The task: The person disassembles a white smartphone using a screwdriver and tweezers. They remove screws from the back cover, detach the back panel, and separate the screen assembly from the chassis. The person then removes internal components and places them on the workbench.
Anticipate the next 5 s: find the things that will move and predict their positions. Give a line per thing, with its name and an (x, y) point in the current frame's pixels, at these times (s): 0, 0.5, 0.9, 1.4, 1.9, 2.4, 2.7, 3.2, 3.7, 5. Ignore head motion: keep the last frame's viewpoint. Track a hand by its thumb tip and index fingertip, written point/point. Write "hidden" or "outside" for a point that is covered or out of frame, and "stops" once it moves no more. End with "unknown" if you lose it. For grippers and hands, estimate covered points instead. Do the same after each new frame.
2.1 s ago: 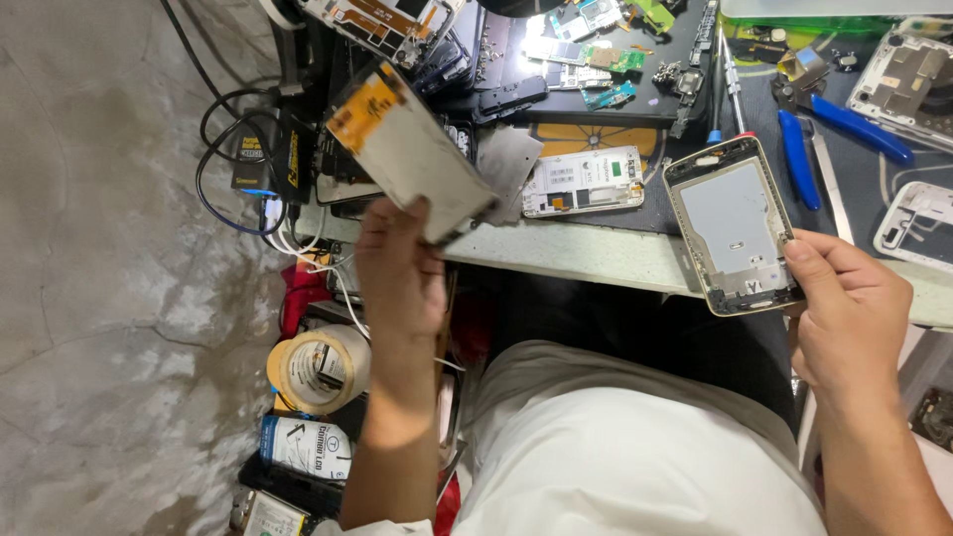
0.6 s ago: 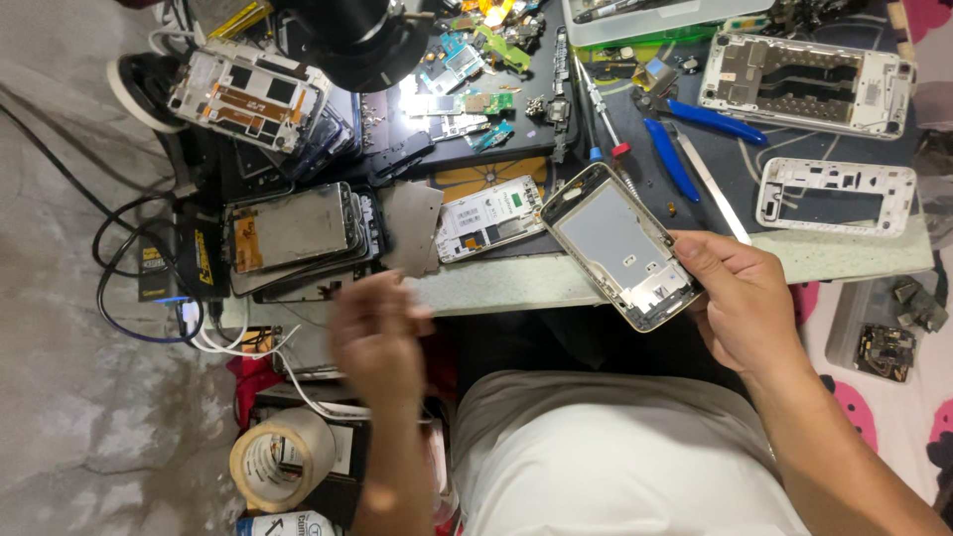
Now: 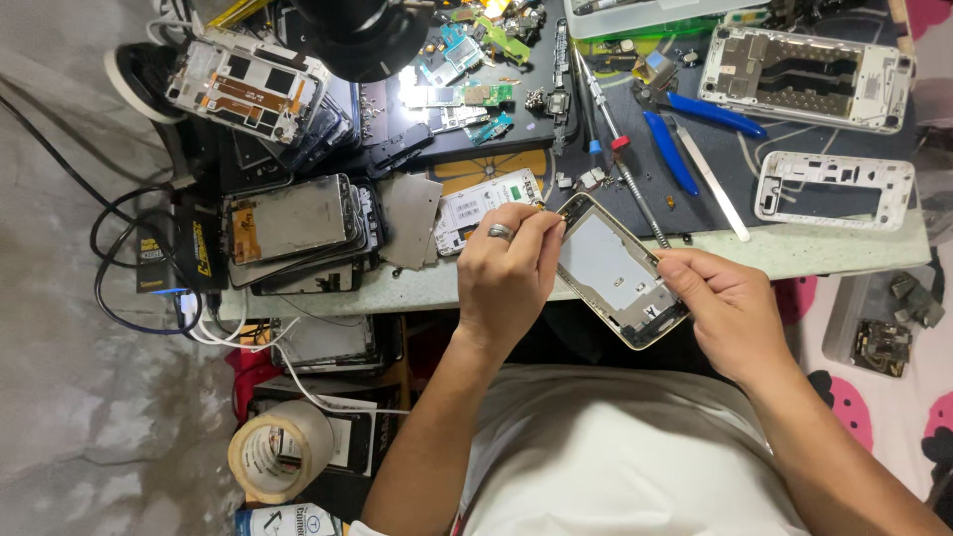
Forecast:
white smartphone chassis with gold rim: (618, 271) (630, 270) (635, 275) (678, 248) (669, 255) (654, 260) (648, 246) (667, 285) (672, 271) (688, 236)
tiny silver phone component: hidden hidden (549, 213) hidden hidden hidden hidden (579, 219) stops
left hand: (559, 227)/(552, 222) (554, 216)/(552, 218) (541, 206)/(544, 209) (578, 225)/(574, 221) (582, 222)/(579, 211) (571, 220)/(592, 212) (579, 236)/(583, 215) (619, 262)/(630, 241) (633, 250)/(641, 226) (637, 235)/(643, 258)
right hand: (669, 267)/(651, 258) (685, 265)/(666, 260) (692, 264)/(676, 258) (738, 248)/(725, 239) (734, 252)/(718, 243) (718, 245)/(690, 243) (735, 233)/(700, 228) (686, 250)/(683, 216) (686, 224)/(670, 220) (731, 177)/(697, 195)

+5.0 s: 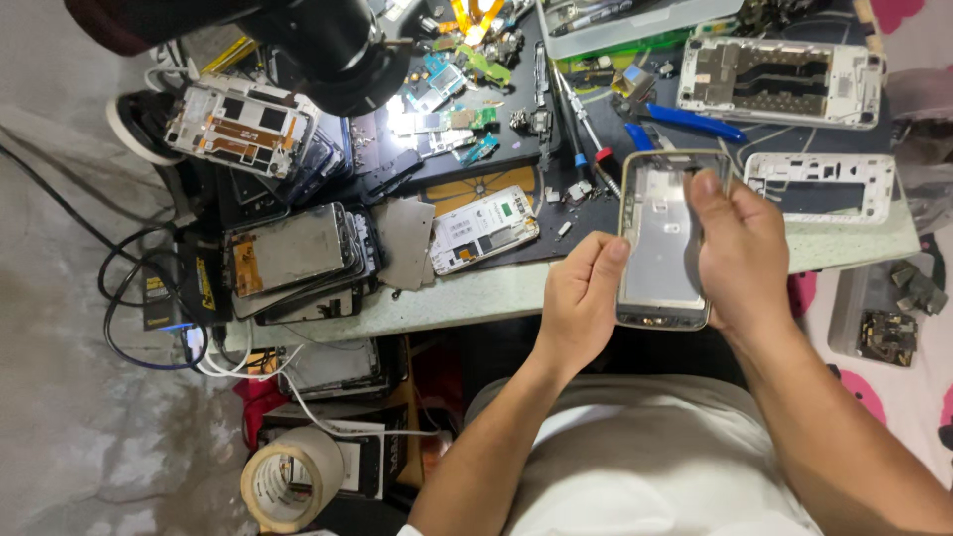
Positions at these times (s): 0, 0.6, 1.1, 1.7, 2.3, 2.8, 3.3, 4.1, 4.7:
white smartphone chassis with gold rim: (670, 240) (653, 206) (638, 205) (664, 198) (612, 230) (624, 249) (639, 247) (665, 232) (654, 219)
left hand: (619, 240)/(628, 263) (598, 215)/(620, 229) (582, 212)/(614, 226) (633, 266)/(613, 218) (544, 216)/(560, 201) (576, 219)/(606, 232) (584, 201)/(621, 213) (617, 220)/(628, 231) (602, 222)/(613, 233)
right hand: (708, 181)/(678, 199) (690, 202)/(657, 232) (679, 197)/(635, 209) (682, 208)/(659, 208) (637, 273)/(629, 234) (631, 237)/(617, 222) (638, 220)/(628, 210) (664, 203)/(653, 200) (657, 210)/(646, 206)

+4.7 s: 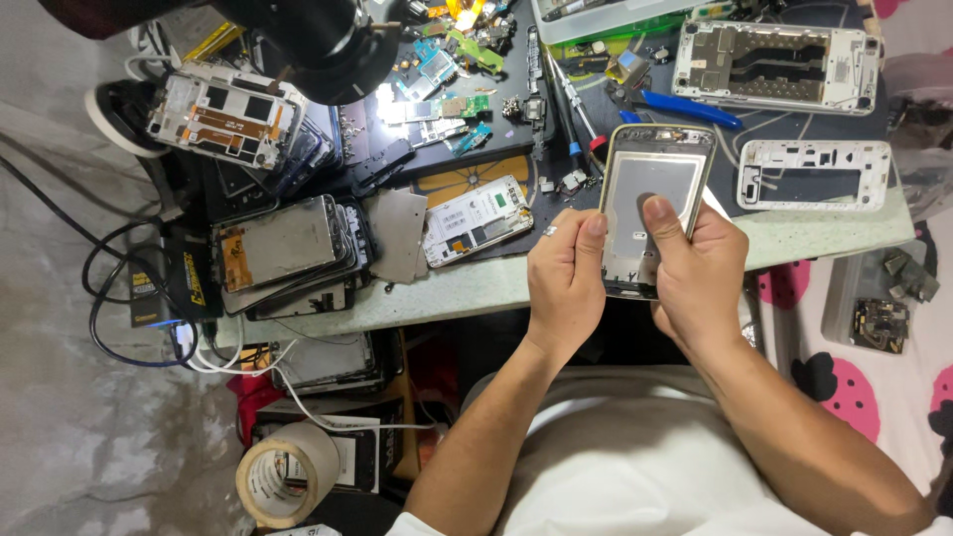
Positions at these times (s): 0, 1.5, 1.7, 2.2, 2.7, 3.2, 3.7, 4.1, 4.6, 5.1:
white smartphone chassis with gold rim: (652, 211) (643, 183) (602, 234) (593, 246) (535, 215) (575, 250) (580, 257) (578, 249) (577, 243) (578, 241)
red-capped precision screwdriver: (578, 107) (578, 107) (578, 107) (578, 107) (578, 107) (578, 107) (578, 107) (651, 96) (685, 218) (673, 218)
left hand: (599, 215)/(610, 226) (545, 219)/(596, 176) (516, 224)/(584, 173) (545, 255)/(582, 194) (503, 228)/(504, 179) (539, 253)/(551, 215) (543, 248)/(556, 216) (545, 243)/(560, 213) (538, 235)/(554, 205) (538, 236)/(553, 205)
right hand: (655, 203)/(644, 199) (661, 224)/(664, 208) (628, 265)/(616, 237) (615, 276)/(601, 247) (666, 237)/(683, 226) (653, 179)/(660, 166) (580, 147)/(600, 133) (660, 84)/(666, 80) (670, 224)/(709, 186) (654, 226)/(685, 194)

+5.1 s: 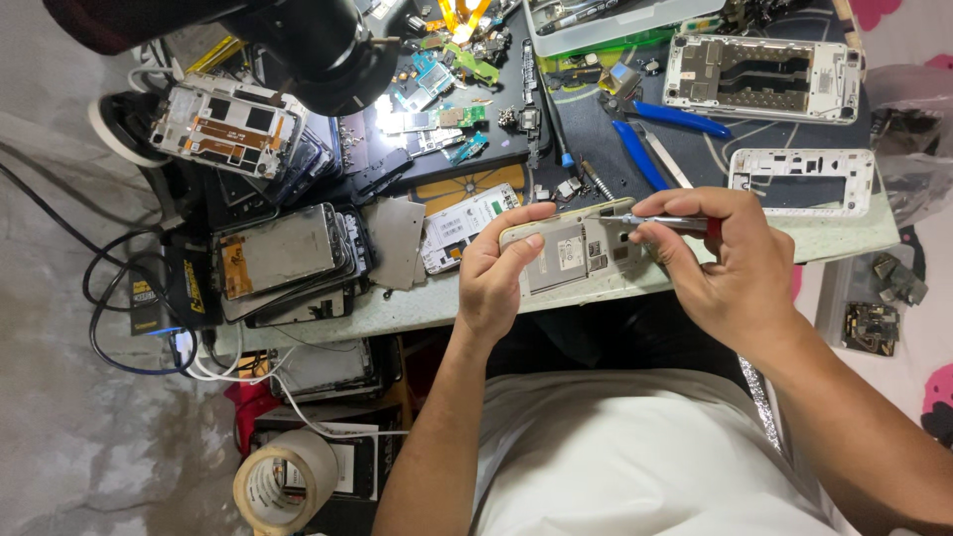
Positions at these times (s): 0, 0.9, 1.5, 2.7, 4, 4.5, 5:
red-capped precision screwdriver: (666, 222) (643, 214) (639, 213) (604, 213) (593, 193) (554, 83) (648, 85)
right hand: (647, 229)/(677, 199) (622, 228)/(638, 192) (623, 229)/(643, 193) (588, 217)/(603, 208) (585, 199)/(597, 176) (532, 87)/(532, 82) (632, 81)/(643, 86)

